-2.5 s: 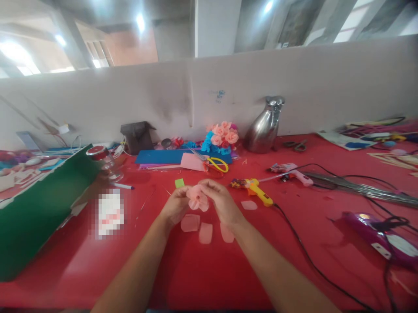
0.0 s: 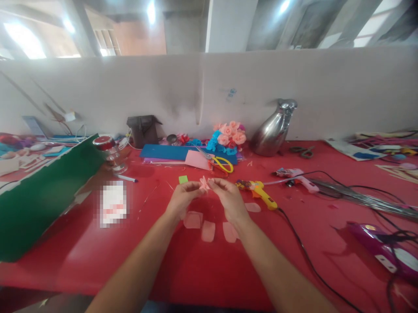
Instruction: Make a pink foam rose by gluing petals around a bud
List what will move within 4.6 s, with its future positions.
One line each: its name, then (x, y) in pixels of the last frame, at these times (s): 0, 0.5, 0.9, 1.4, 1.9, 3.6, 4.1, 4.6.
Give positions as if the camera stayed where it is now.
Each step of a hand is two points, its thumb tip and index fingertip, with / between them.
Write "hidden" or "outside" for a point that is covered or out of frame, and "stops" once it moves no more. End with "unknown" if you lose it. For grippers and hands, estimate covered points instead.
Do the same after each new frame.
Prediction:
pink foam rose: (204, 185) (204, 184) (202, 184) (193, 181) (191, 182) (187, 176) (195, 193) (197, 198)
scissors with yellow and red handles: (219, 163) (219, 163) (219, 163) (219, 163) (219, 163) (222, 225) (218, 234) (221, 236)
left hand: (206, 190)/(204, 186) (205, 189)/(206, 187) (203, 189)/(202, 185) (196, 185)/(195, 175) (195, 188)/(192, 172) (191, 181)/(186, 173) (201, 197)/(196, 193) (204, 199)/(198, 192)
right hand: (210, 179)/(208, 181) (210, 179)/(208, 182) (208, 182)/(205, 185) (212, 180)/(204, 184) (216, 178)/(216, 176) (209, 236)/(203, 214) (215, 241)/(202, 223) (220, 242)/(204, 227)

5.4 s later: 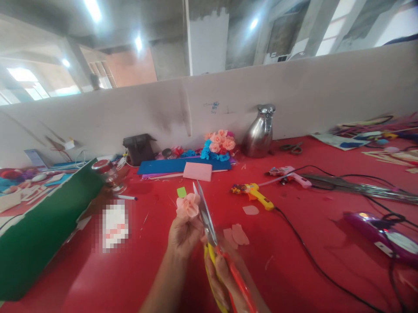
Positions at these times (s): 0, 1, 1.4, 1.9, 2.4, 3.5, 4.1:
pink foam rose: (188, 206) (164, 185) (166, 187) (180, 194) (188, 201) (192, 199) (192, 200)
scissors with yellow and red handles: (214, 246) (208, 189) (194, 172) (198, 178) stops
left hand: (194, 204)/(186, 192) (170, 191)/(163, 189) (168, 192)/(163, 191) (183, 196)/(179, 192) (191, 202)/(187, 196) (194, 204)/(191, 195) (194, 206)/(192, 197)
right hand: (216, 253)/(201, 237) (203, 194)/(204, 187) (194, 179)/(194, 171) (190, 189)/(187, 192) (197, 201)/(196, 199) (201, 194)/(200, 200) (199, 196)/(200, 201)

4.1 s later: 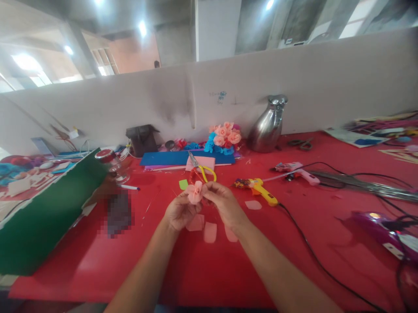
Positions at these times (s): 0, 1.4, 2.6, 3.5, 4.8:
pink foam rose: (195, 192) (187, 183) (193, 188) (201, 194) (196, 191)
yellow glue gun: (258, 187) (258, 187) (258, 187) (256, 189) (242, 199)
pink foam petal: hidden hidden (212, 221) (210, 212) (206, 212)
left hand: (196, 198)/(194, 190) (185, 191)/(183, 184) (191, 196)/(190, 186) (197, 201)/(194, 194) (194, 197)/(192, 191)
right hand: (202, 189)/(203, 194) (201, 199)/(201, 201) (219, 219)/(214, 220) (253, 195)/(250, 191) (238, 209)/(239, 207)

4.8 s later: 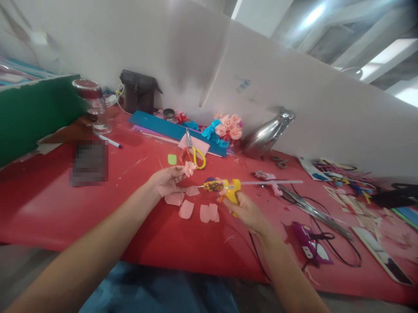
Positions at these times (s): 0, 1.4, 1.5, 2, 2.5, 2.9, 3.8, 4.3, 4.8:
pink foam rose: (189, 169) (189, 169) (189, 169) (189, 169) (189, 169) (189, 169) (183, 161) (186, 161) (184, 158)
yellow glue gun: (229, 189) (225, 192) (227, 191) (219, 184) (221, 187) (228, 189) (242, 180) stops
pink foam petal: (192, 190) (192, 191) (192, 191) (192, 190) (192, 190) (192, 190) (190, 191) (196, 180) (204, 164)
left hand: (185, 173)/(185, 167) (184, 173)/(184, 167) (184, 173)/(184, 167) (184, 175)/(184, 167) (185, 173)/(185, 166) (185, 173)/(184, 167) (181, 166)/(181, 158) (183, 166)/(180, 161) (186, 166)/(184, 158)
right hand: (223, 196)/(222, 195) (223, 199)/(225, 192) (223, 198)/(225, 191) (218, 192)/(221, 187) (220, 194)/(224, 192) (225, 196)/(227, 193) (189, 190)/(185, 185) (194, 167)/(191, 165) (205, 160)/(206, 165)

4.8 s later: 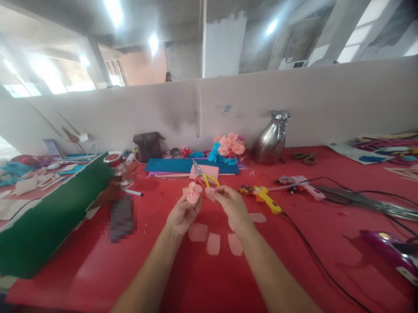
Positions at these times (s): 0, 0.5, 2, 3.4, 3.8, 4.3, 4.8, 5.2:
pink foam rose: (192, 192) (192, 192) (193, 193) (197, 193) (200, 191) stops
left hand: (196, 200)/(192, 193) (195, 199)/(191, 190) (197, 200)/(194, 196) (198, 200)/(194, 195) (199, 198)/(197, 194) (200, 198)/(197, 196) (199, 199)/(195, 194) (205, 202)/(202, 194)
right hand: (210, 189)/(214, 193) (217, 187)/(218, 189) (206, 196)/(206, 194) (205, 200)/(204, 197) (204, 197)/(204, 196) stops

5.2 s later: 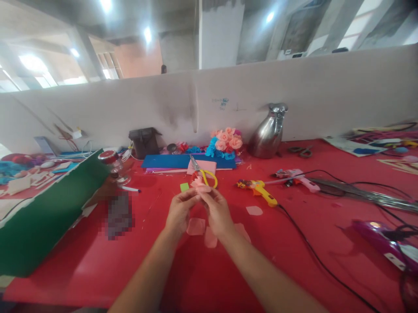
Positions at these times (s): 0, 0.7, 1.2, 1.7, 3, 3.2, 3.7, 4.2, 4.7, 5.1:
pink foam rose: (200, 185) (198, 188) (196, 189) (193, 190) (194, 192) (195, 194) stops

